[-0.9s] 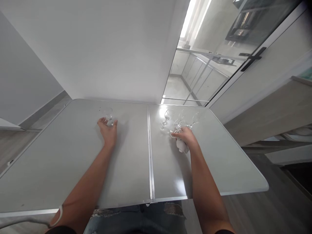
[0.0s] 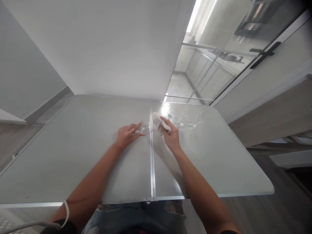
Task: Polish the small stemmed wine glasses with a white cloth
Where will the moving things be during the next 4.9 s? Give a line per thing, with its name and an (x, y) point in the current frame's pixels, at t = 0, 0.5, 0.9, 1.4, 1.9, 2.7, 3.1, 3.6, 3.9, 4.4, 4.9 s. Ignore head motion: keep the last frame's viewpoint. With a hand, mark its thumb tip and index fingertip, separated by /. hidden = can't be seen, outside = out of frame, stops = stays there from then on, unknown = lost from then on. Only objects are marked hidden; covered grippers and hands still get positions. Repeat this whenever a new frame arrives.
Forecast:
white cloth: (160, 124) (155, 136) (153, 137) (155, 136) (154, 135) (153, 137) (156, 129) (164, 124) (153, 127) (153, 127) (152, 130)
small stemmed wine glass: (145, 129) (150, 136) (147, 136) (151, 136) (150, 135) (146, 136) (151, 131) (155, 127) (152, 129) (154, 130) (155, 137)
left hand: (143, 134)/(142, 125) (149, 142)/(149, 132) (146, 138)/(148, 136) (152, 139)/(150, 136) (150, 139)/(148, 139) (145, 133)/(140, 143) (149, 137)/(148, 128) (148, 133)/(149, 127) (149, 135)/(150, 143) (153, 137)/(149, 145) (146, 131)/(147, 130)
right hand: (161, 126)/(160, 118) (155, 136)/(155, 119) (155, 141)/(150, 128) (156, 130)/(155, 121) (156, 133)/(152, 126) (157, 139)/(150, 131) (156, 131)/(156, 120) (167, 126)/(170, 116) (159, 128)/(154, 122) (153, 135)/(156, 122) (151, 137)/(154, 128)

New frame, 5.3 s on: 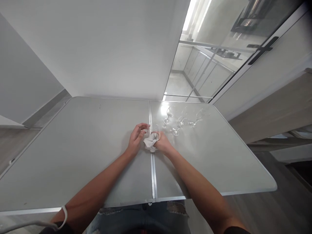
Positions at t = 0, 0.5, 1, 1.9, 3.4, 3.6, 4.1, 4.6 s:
white cloth: (151, 142) (147, 145) (146, 139) hidden (157, 133) (157, 135) stops
small stemmed wine glass: (154, 137) (144, 129) (143, 129) (145, 131) (142, 130) (143, 131) (143, 132) (149, 137)
left hand: (145, 131)/(147, 126) (140, 131)/(146, 123) (141, 132)/(144, 123) (140, 133)/(146, 125) (146, 137)/(139, 124) (149, 140)/(142, 125) (150, 142)/(143, 126) (154, 146)/(149, 131)

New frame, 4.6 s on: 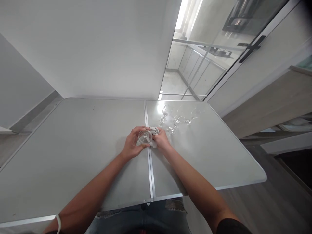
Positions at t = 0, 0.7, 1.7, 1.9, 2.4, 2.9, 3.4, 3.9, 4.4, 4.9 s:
white cloth: (155, 135) (150, 146) (194, 139) (192, 139) (189, 140) hidden hidden hidden (146, 138) (168, 135)
small stemmed wine glass: (145, 137) (134, 130) (208, 124) (198, 127) (189, 127) stops
left hand: (150, 146)/(145, 130) (136, 130)/(131, 121) (139, 131)/(132, 141) (143, 134)/(134, 143) (145, 134)/(135, 141) (145, 136)/(142, 145) (144, 135)/(143, 144) (144, 135)/(142, 144) (142, 132)/(139, 140) (152, 135)/(149, 134)
right hand: (148, 134)/(150, 133) (148, 139)/(142, 138) (191, 126)/(189, 128) (189, 127)/(188, 130) (187, 130)/(188, 131) (147, 141)/(148, 143) (146, 139)/(146, 141) (146, 139)/(146, 140) (146, 137)/(147, 139) (167, 133)/(165, 133)

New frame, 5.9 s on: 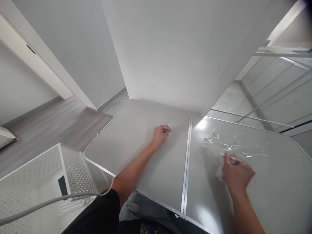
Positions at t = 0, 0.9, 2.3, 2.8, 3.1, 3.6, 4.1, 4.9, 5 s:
white cloth: (222, 170) hidden (161, 150) (161, 152) (229, 172) (245, 165) (175, 154) (202, 154) (202, 150)
small stemmed wine glass: (237, 159) hidden (157, 120) stops
small stemmed wine glass: (166, 129) (145, 118) stops
small stemmed wine glass: (211, 138) (211, 138) (141, 125) stops
small stemmed wine glass: (232, 144) (232, 144) (163, 134) (155, 133) (157, 131) stops
small stemmed wine glass: (255, 151) (255, 151) (255, 151) (255, 151) (255, 151) (256, 151) (177, 138) (170, 137) (170, 137)
left hand: (171, 131)/(172, 132) (146, 125)/(142, 121) (146, 127)/(140, 121) unknown

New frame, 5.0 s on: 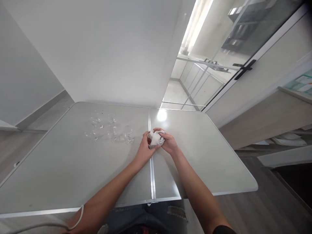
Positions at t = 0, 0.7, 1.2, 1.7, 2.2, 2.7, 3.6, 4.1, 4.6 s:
white cloth: (156, 139) (156, 144) (157, 142) (160, 140) (161, 138) (176, 134) (155, 134) (161, 143) (163, 147)
small stemmed wine glass: (129, 136) (129, 136) (129, 136) (129, 136) (129, 136) (130, 138) (147, 137) (154, 142) (154, 143)
left hand: (159, 146)/(151, 133) (149, 136)/(148, 135) (147, 136)/(152, 134) (148, 136)/(147, 134) (151, 143)/(154, 141) (138, 136)/(132, 131) (151, 142)/(150, 132) (156, 146)/(155, 135) (159, 147)/(156, 140)
right hand: (160, 133)/(155, 130) (166, 133)/(165, 136) (168, 135)/(166, 134) (172, 132)/(172, 123) (167, 137)/(168, 136) (182, 130)/(182, 131) (158, 142)/(154, 138) (159, 145)/(158, 130) (162, 137)/(156, 132)

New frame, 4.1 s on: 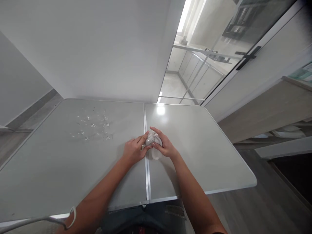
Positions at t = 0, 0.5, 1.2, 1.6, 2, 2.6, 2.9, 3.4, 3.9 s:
white cloth: (155, 142) (158, 146) (157, 142) (162, 143) (161, 142) (161, 143) (167, 132) (160, 134) (153, 131)
small stemmed wine glass: (150, 140) (149, 142) (153, 139) (156, 141) (155, 137) (155, 138) (156, 136) (156, 136) (150, 135)
left hand: (151, 145)/(149, 133) (154, 147)/(151, 139) (155, 149)/(151, 141) (154, 147)/(156, 150) (149, 144)/(150, 136) (149, 144)/(151, 136) (152, 144)/(152, 139) (153, 146)/(152, 140) (152, 141)/(150, 150)
right hand: (153, 144)/(151, 128) (156, 136)/(150, 130) (157, 133)/(155, 125) (165, 134)/(160, 126) (163, 131)/(159, 124) (162, 133)/(156, 127) (174, 127)/(173, 119) (168, 126)/(166, 125) (166, 128)/(157, 130)

